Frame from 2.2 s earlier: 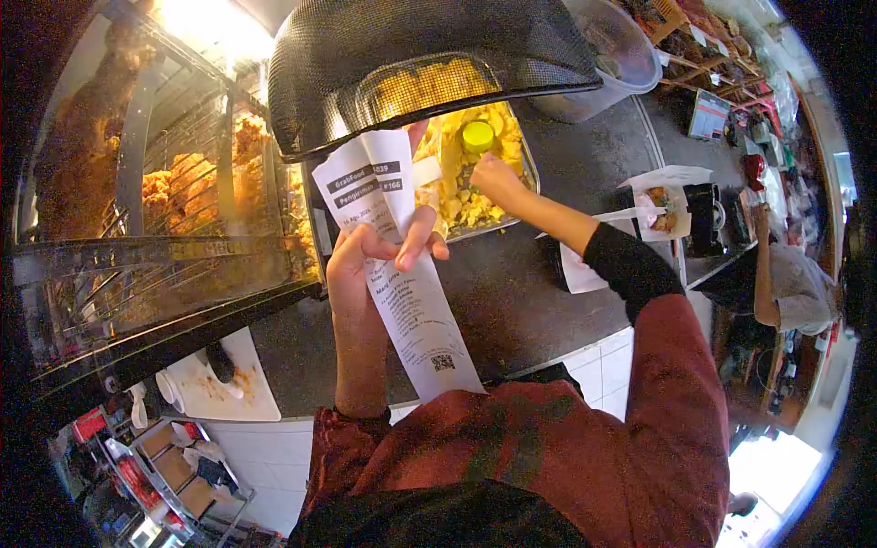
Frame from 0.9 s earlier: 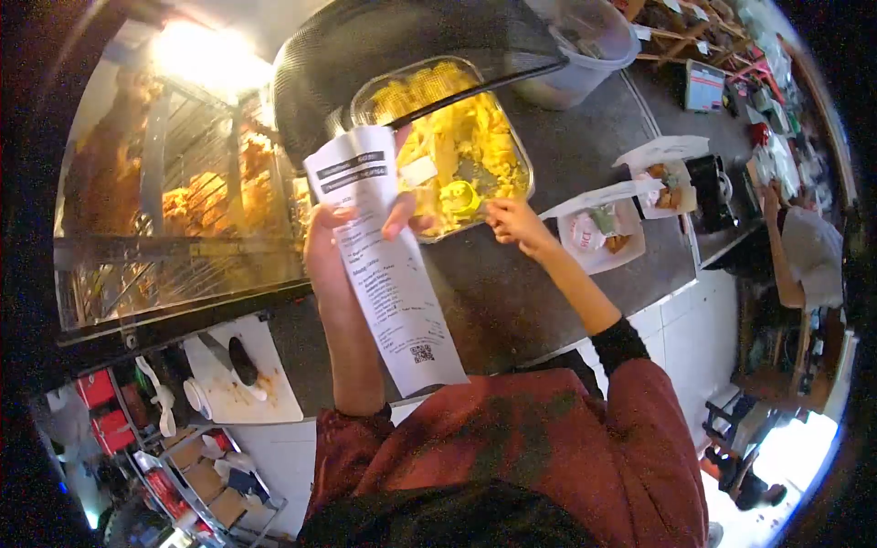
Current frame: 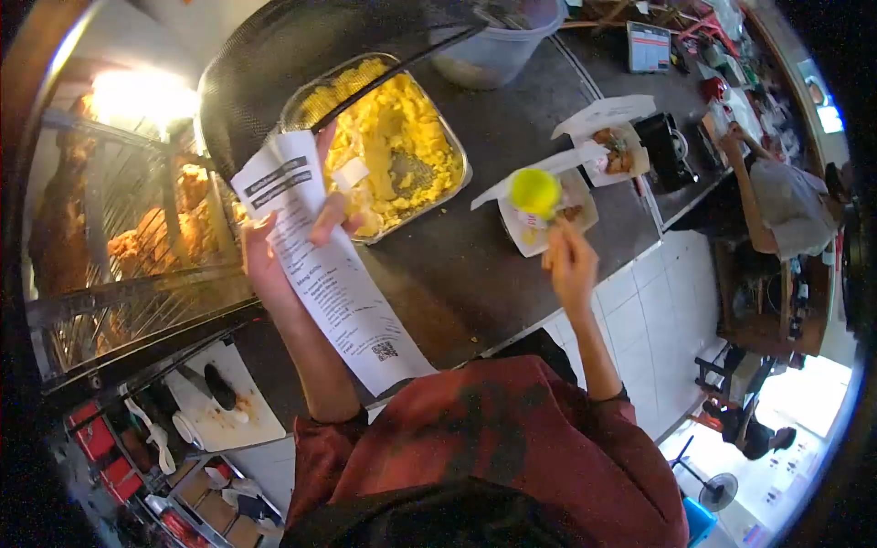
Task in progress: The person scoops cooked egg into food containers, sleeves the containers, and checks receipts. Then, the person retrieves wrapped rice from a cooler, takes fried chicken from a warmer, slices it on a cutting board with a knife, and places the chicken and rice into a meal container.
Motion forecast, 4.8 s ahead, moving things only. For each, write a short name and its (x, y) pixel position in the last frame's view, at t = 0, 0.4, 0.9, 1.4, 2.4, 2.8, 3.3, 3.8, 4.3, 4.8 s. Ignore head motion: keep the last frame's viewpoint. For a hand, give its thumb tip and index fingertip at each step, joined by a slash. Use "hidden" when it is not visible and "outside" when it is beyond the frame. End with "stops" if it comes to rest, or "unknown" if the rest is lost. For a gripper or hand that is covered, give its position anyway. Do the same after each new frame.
long white order receipt with QR code: (321, 267) (302, 262) (297, 266) (308, 272) (317, 273) (318, 274) (315, 271) (316, 267) (324, 270) (327, 264)
black mesh food cover: (308, 66) (299, 67) (297, 75) (325, 58) (336, 67) (338, 68) (334, 69) (329, 68) (342, 66) (347, 60)
lime green measuring scoop: (534, 192) (401, 135) (399, 194) (494, 211) (412, 187) (411, 176) (411, 176) (411, 176) (411, 176) (406, 184)
left hand: (263, 220)/(300, 138) (250, 215)/(282, 138) (245, 221)/(282, 145) (248, 223)/(279, 147) (260, 228)/(295, 149) (271, 230)/(280, 162) (268, 232)/(275, 167) (258, 231)/(277, 163) (272, 227)/(301, 162) (276, 220)/(298, 153)
right hand: (556, 234)/(549, 226) (413, 172)/(414, 172) (416, 185)/(422, 192) (528, 240)/(518, 249) (412, 242)/(411, 226) (562, 251)/(556, 236) (551, 248)/(540, 239) (557, 244)/(547, 231) (536, 230)/(531, 232) (392, 222)/(415, 229)

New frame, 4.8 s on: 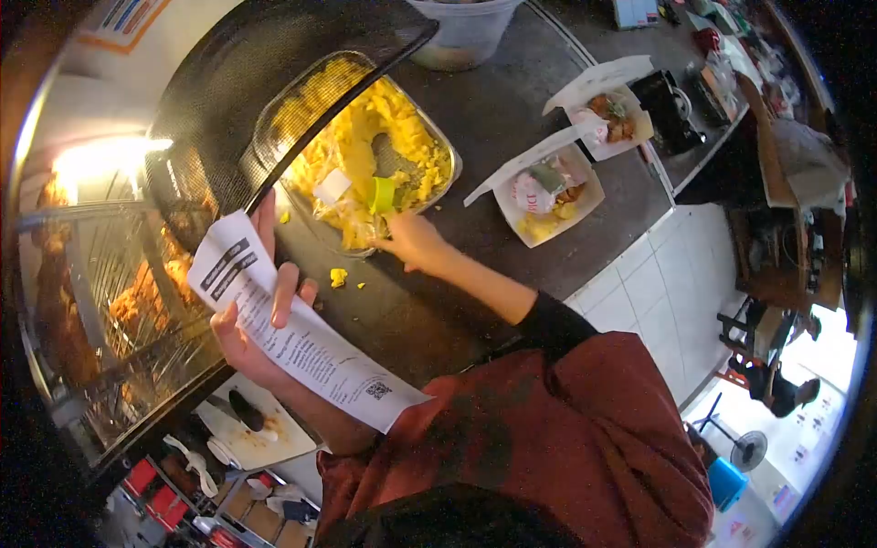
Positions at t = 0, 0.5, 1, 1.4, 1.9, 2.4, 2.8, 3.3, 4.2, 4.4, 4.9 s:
long white order receipt with QR code: (290, 333) (294, 328) (300, 334) (305, 331) (304, 336) (313, 340) (318, 332) (315, 335) (346, 328) (340, 325) (319, 323)
black mesh food cover: (260, 99) (270, 111) (277, 100) (274, 87) (269, 97) (280, 96) (282, 86) (274, 86) (308, 92) (298, 97) (277, 124)
lime green measuring scoop: (382, 196) (463, 226) (531, 223) (496, 202) (392, 193) stops
left hand: (224, 308)/(240, 214) (233, 313)/(247, 226) (245, 316)/(250, 232) (250, 309)/(254, 229) (255, 308)/(254, 237) (259, 316)/(258, 244) (261, 307)/(265, 234) (256, 306)/(259, 233) (295, 290)/(296, 191) (263, 294)/(281, 193) (254, 297)/(275, 206)
right hand: (375, 238)/(402, 239) (546, 255)/(540, 240) (556, 251)/(552, 243) (560, 223)/(555, 216) (513, 242)/(521, 214) (543, 249)/(541, 216) (553, 233)/(546, 230) (558, 237)/(558, 221) (570, 349)/(564, 343) (580, 356)/(585, 358) (376, 230)/(387, 249)

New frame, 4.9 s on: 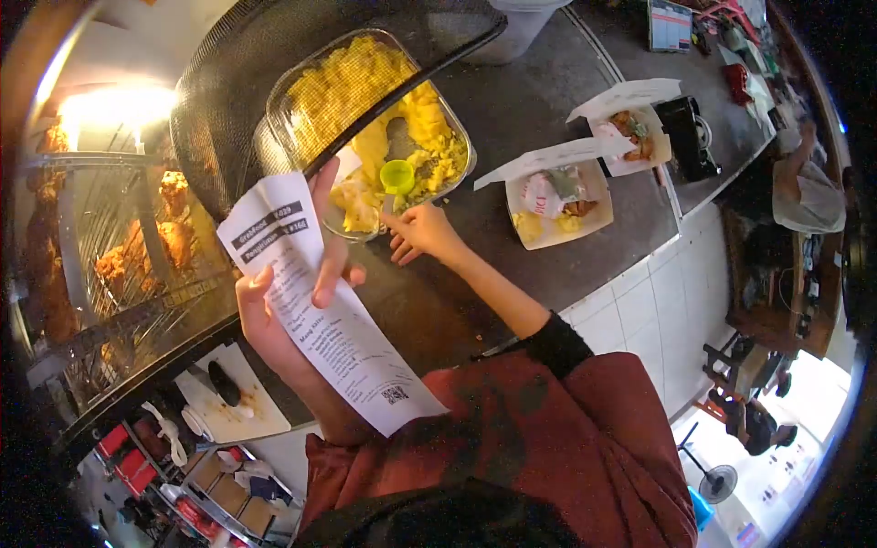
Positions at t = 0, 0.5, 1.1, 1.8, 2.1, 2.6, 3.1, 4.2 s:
long white order receipt with QR code: (318, 308) (297, 320) (256, 310) (267, 319) (269, 325) (308, 338) (382, 349) (431, 356)
black mesh food cover: (302, 85) (304, 89) (301, 73) (311, 70) (312, 78) (311, 77) (316, 98) (361, 127)
lime green measuring scoop: (396, 178) (397, 176) (411, 90) (399, 151) (389, 193) (400, 186) (660, 154) (400, 166)
left hand: (250, 272)/(285, 175) (221, 289)/(250, 193) (197, 286)/(226, 181) (210, 288)/(246, 190) (213, 297)/(247, 198) (234, 301)/(263, 206) (303, 302)/(314, 219) (371, 307)/(401, 269)
right hand: (382, 215)/(391, 236) (390, 205)/(411, 204) (408, 120)/(410, 113) (404, 185)/(408, 186) (398, 197)/(407, 196) (439, 198)/(434, 209) (673, 186)/(666, 182) (453, 233)/(438, 224)

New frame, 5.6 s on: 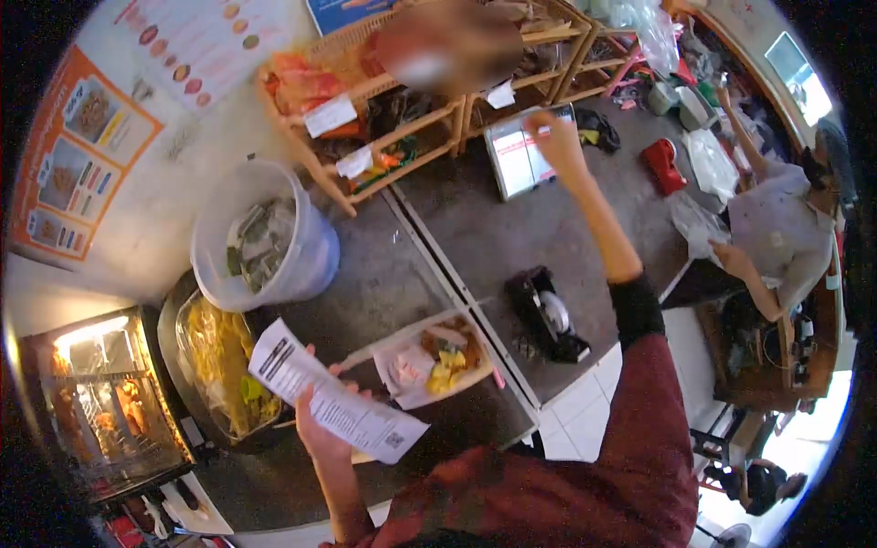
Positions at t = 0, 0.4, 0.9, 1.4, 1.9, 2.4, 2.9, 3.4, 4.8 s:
long white order receipt with QR code: (333, 397) (316, 379) (313, 387) (371, 344) (401, 457) (356, 487) (319, 475) (461, 412) (476, 426)
meal box with orange lid: (352, 428) (352, 428) (352, 428) (352, 428) (352, 428) (352, 428) (352, 428) (352, 428) (367, 451)
bunch of brown sauce packets: hidden hidden (528, 63) (496, 171) (407, 444) (362, 477) (471, 416) (495, 416) hidden
left hand: (302, 390)/(303, 353) (285, 360)/(283, 338) (280, 371)/(280, 348) (385, 338)/(379, 312) (392, 444)/(391, 436) (336, 481)/(337, 476) (303, 477)/(320, 470) (458, 425)/(454, 409) (361, 458)/(349, 441)
right hand: (530, 127)/(527, 123) (506, 64)/(502, 51) (522, 59)/(523, 53) (520, 154)/(508, 140) (446, 380)/(437, 357) (379, 464)/(372, 450) (472, 418)/(469, 410) (480, 427)/(484, 404) (460, 448)/(466, 435)

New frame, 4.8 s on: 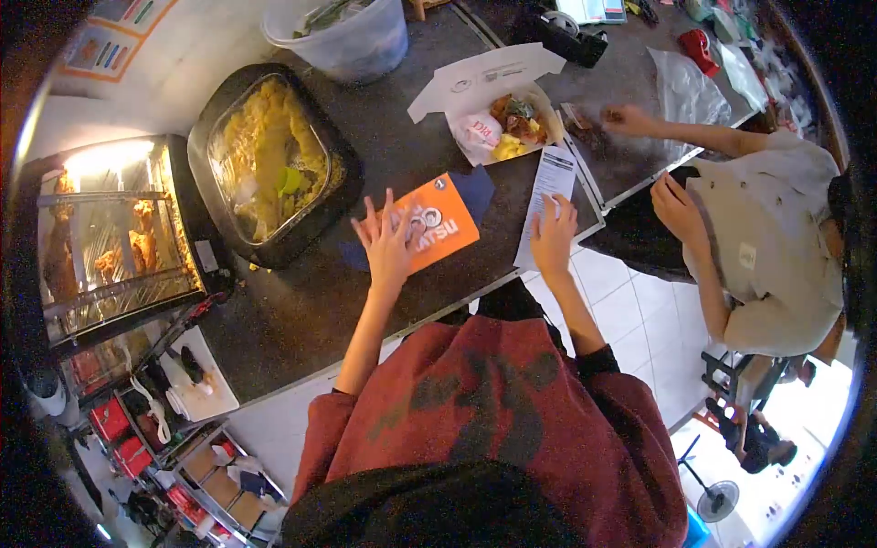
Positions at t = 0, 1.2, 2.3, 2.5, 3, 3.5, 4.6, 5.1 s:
meal box with orange lid: (425, 226) (415, 234) (434, 177) (438, 164) (438, 166) (436, 167) (457, 128) (453, 137)
black tape dispenser: (562, 37) (562, 37) (562, 37) (549, 29) (535, 33) (524, 33) stops
left hand: (421, 228)/(410, 200) (393, 250)/(375, 219) (441, 211)/(442, 175) (446, 195)/(446, 159) (448, 193)/(447, 159) (449, 193)/(448, 158) (472, 151)/(476, 121) (556, 255)/(556, 244)
right hand: (535, 219)/(544, 196) (440, 224)/(435, 190) (492, 74)/(496, 69) (563, 23)/(583, 0) (522, 17)/(552, 14) (525, 33)/(528, 41) (494, 146)/(522, 146) (594, 338)/(599, 335)

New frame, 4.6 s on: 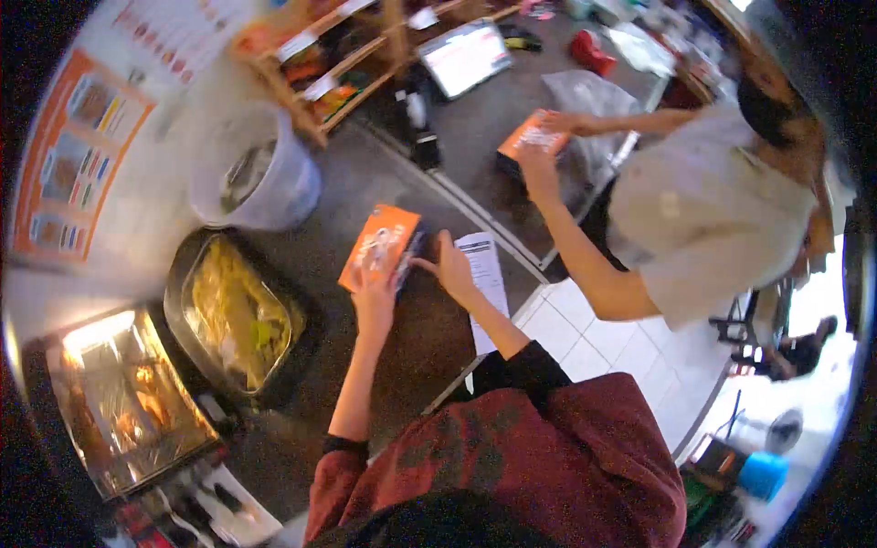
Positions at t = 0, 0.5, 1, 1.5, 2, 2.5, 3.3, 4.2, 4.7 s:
white printed order receipt: hidden hidden (793, 194) (793, 194) (793, 194) (793, 194) (805, 189) (792, 176) (784, 170)
left hand: (397, 275)/(390, 249) (501, 337)/(499, 327) (577, 357)/(569, 358) (655, 270)/(648, 270) (719, 222)/(715, 224) (771, 186)/(770, 187) (798, 179)/(798, 182) (794, 164)/(791, 165) (782, 159)/(780, 163)
right hand: (418, 258)/(442, 249) (574, 382)/(579, 377) (651, 375)/(650, 376) (705, 339)/(693, 351) (752, 268)/(749, 270) (792, 200)/(792, 201) (811, 185)/(808, 184) (795, 169)/(793, 167) (795, 167)/(794, 165)

